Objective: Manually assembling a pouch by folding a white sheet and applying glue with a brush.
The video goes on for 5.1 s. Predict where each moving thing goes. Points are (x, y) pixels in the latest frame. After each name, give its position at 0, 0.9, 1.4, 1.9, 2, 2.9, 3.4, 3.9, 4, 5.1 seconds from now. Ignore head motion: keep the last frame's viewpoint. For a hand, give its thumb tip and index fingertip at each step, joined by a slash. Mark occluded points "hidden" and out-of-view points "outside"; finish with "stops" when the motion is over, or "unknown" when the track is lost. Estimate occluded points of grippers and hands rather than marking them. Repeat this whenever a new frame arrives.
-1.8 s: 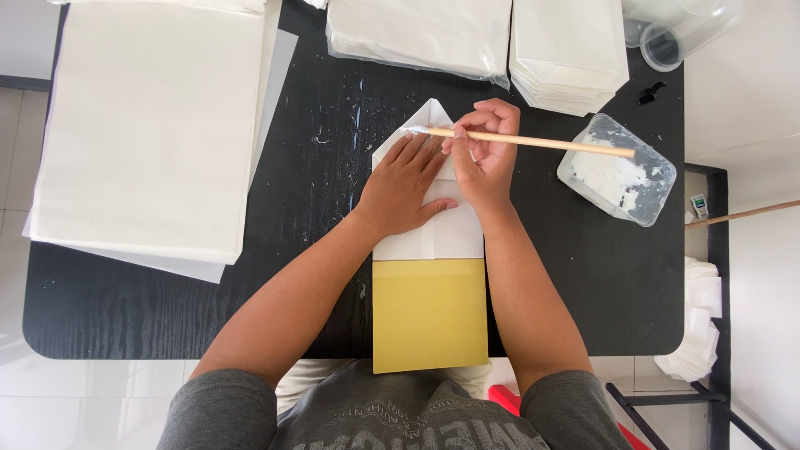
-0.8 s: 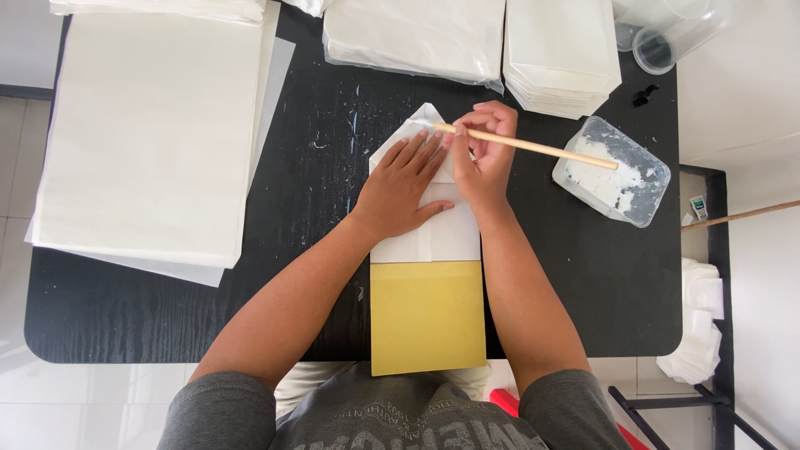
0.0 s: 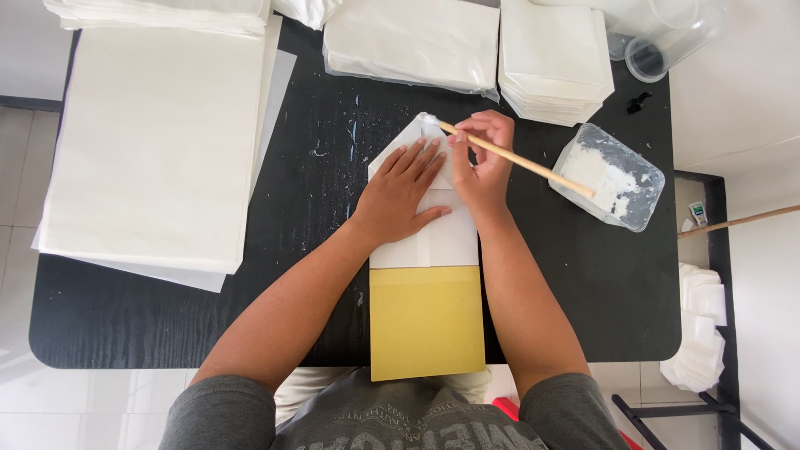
wooden glue brush: (509, 155) (509, 164) (503, 166) (489, 167) (486, 163) (500, 162) (500, 173) (522, 168) (512, 165) (529, 133)
right hand: (460, 135)/(479, 117) (461, 138)/(475, 120) (452, 141)/(467, 122) (438, 148)/(451, 126) (433, 151)/(447, 127) (454, 136)/(464, 119) (459, 138)/(468, 123) (470, 143)/(483, 120) (463, 140)/(477, 117) (480, 122)/(490, 107)

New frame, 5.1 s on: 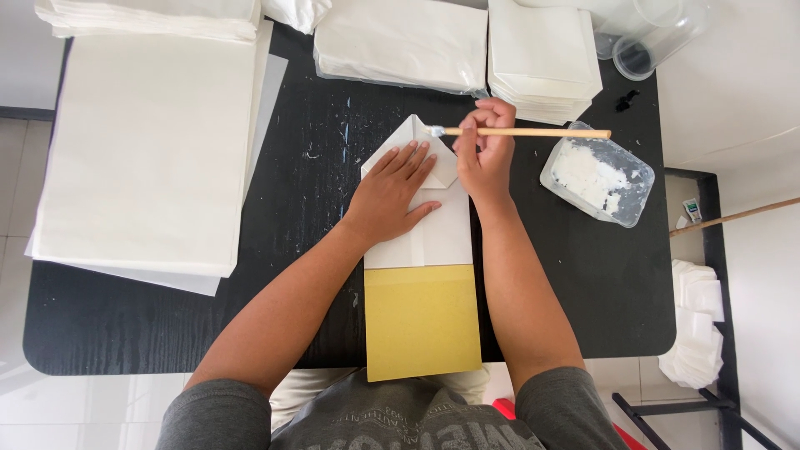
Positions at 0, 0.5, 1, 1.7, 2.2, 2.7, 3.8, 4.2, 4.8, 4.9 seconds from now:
wooden glue brush: (520, 131) (525, 142) (523, 146) (510, 146) (559, 143) (607, 155) (621, 153) (632, 152) (621, 189) (621, 189)
folded white paper pouch: (418, 201) (418, 202) (419, 202) (418, 202) (419, 204) (421, 204) (428, 207) (434, 208) (418, 209) (419, 208)
left hand: (442, 205)/(436, 159) (437, 200)/(433, 160) (435, 198)/(432, 160) (434, 198)/(431, 160) (436, 200)/(432, 161) (438, 207)/(442, 164) (434, 198)/(444, 175) (430, 181)/(424, 183) (414, 144)/(410, 105) (417, 144)/(417, 97)
right hand: (471, 122)/(481, 107) (477, 129)/(482, 114) (475, 131)/(482, 120) (463, 127)/(471, 112) (510, 122)/(507, 114) (596, 172)/(599, 135) (615, 183)/(643, 158) (607, 174)/(639, 152) (420, 181)/(429, 151) (420, 182)/(425, 151)

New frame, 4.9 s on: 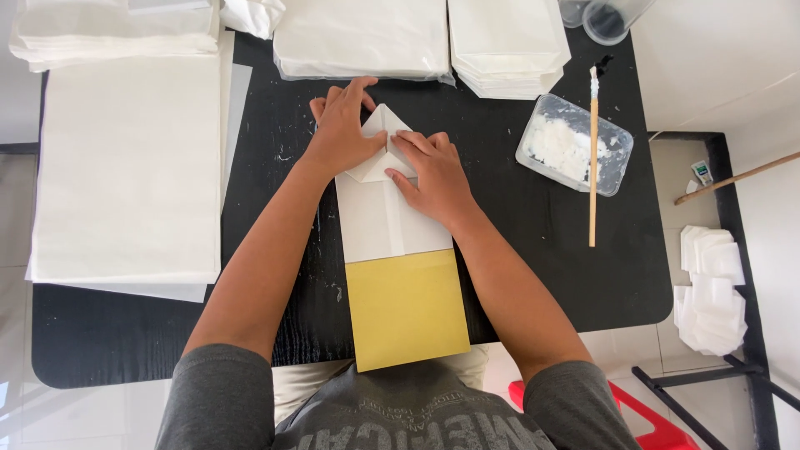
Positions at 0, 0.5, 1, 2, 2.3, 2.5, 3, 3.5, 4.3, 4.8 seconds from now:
left hand: (383, 135)/(378, 87) (379, 136)/(393, 96) (383, 141)/(398, 107) (379, 177)/(387, 163) (375, 180)/(378, 165) (373, 180)/(376, 156) (378, 188)/(375, 159) (372, 181)/(370, 159) (364, 181)/(363, 158) (374, 185)/(377, 164)
right hand: (390, 172)/(392, 140) (386, 180)/(390, 147) (385, 184)/(399, 155) (391, 180)/(398, 155) (389, 183)/(396, 163) (385, 187)/(390, 161) (392, 178)/(396, 151) (393, 182)/(398, 144) (394, 185)/(405, 148) (394, 183)/(392, 164)

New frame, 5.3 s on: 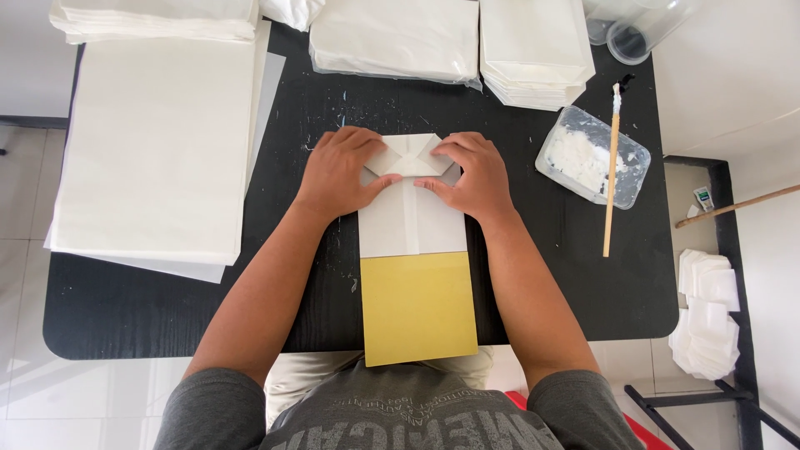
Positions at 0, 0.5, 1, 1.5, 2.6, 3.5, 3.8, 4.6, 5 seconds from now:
folded white paper pouch: (411, 198) (407, 201) (407, 198) (407, 199) (408, 199) (417, 206) (449, 182) (469, 207) (465, 235)
yellow cardboard template: (415, 266) (408, 270) (408, 269) (408, 269) (408, 269) (411, 282) (409, 254) (364, 217) (356, 238)
left hand: (397, 176)/(387, 148) (399, 176)/(402, 160) (397, 180)/(402, 167) (398, 181)/(404, 165) (388, 184)/(380, 134) (401, 159)/(397, 165) (365, 127)/(407, 152) (242, 227)/(246, 213) (223, 235)/(226, 213)
right hand: (419, 182)/(430, 151) (416, 187)/(418, 160) (421, 179)/(420, 168) (420, 178)/(416, 169) (420, 191)/(429, 139) (428, 162)/(438, 146) (489, 132)/(502, 125) (557, 233)/(555, 233) (552, 257)/(540, 264)

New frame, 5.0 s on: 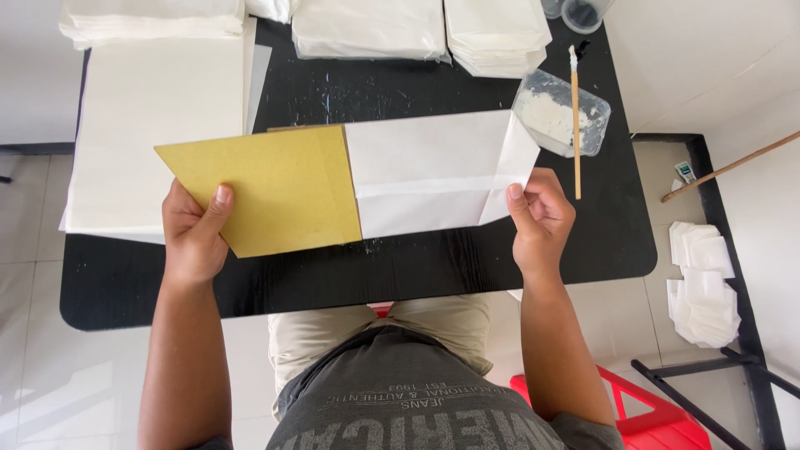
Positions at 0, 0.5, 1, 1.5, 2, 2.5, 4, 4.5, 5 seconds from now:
folded white paper pouch: (440, 175) (582, 97) outside (489, 15) (489, 10) (492, 14) (500, 15) stops
yellow cardboard template: (342, 184) (288, 135) (320, 109) (338, 131) (338, 131) (338, 130) (373, 155) (364, 158) (362, 161)
flat white paper sheet: (160, 106) (160, 106) (160, 106) (160, 106) (160, 106) (160, 106) (160, 106) (131, 132) (124, 128)
left hand: (224, 179)/(226, 161) (170, 150)/(155, 120) (246, 165)/(243, 150) (281, 167)/(273, 154) (282, 170)/(275, 157) (282, 168)/(276, 155) (270, 212)/(253, 173) (209, 220)/(198, 187) (174, 188)/(172, 172)
right hand: (517, 183)/(509, 193) (651, 105)/(657, 110) (551, 29)/outside (489, 50)/(521, 17) (483, 35)/(491, 38) (473, 50)/(494, 50) (382, 180)/(390, 144) (351, 181)/(348, 147) (353, 181)/(348, 150)

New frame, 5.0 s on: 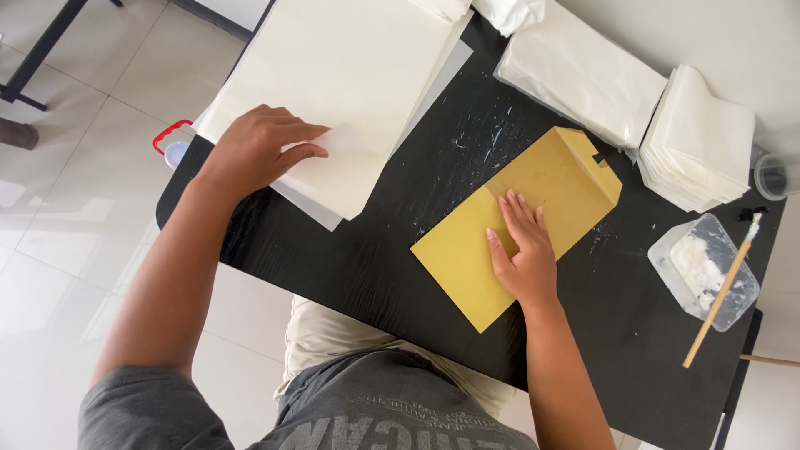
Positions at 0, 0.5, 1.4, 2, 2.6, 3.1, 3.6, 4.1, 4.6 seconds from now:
yellow cardboard template: (519, 226) (509, 255) (509, 255) (509, 255) (509, 255) (509, 255) (509, 255) (480, 270) (503, 268)
flat white paper sheet: (331, 85) (336, 67) (315, 66) (358, 153) (561, 159) (567, 194) (563, 199) (567, 208) (550, 188)
left hand: (328, 153)/(333, 136) (340, 138)/(344, 136) (316, 141)/(323, 147) (298, 196)/(342, 200) (532, 52)/(485, 91) (528, 74)/(517, 82) (564, 102)/(561, 136) (535, 121)/(534, 134) (526, 78)/(518, 77)
right hand: (489, 231)/(500, 198) (444, 136)/(446, 118) (436, 10)/outside (391, 230)/(400, 137) (729, 259)/(730, 258) (719, 211)/(722, 215) (598, 213)/(639, 186) (595, 213)/(637, 186) (605, 210)/(622, 179)

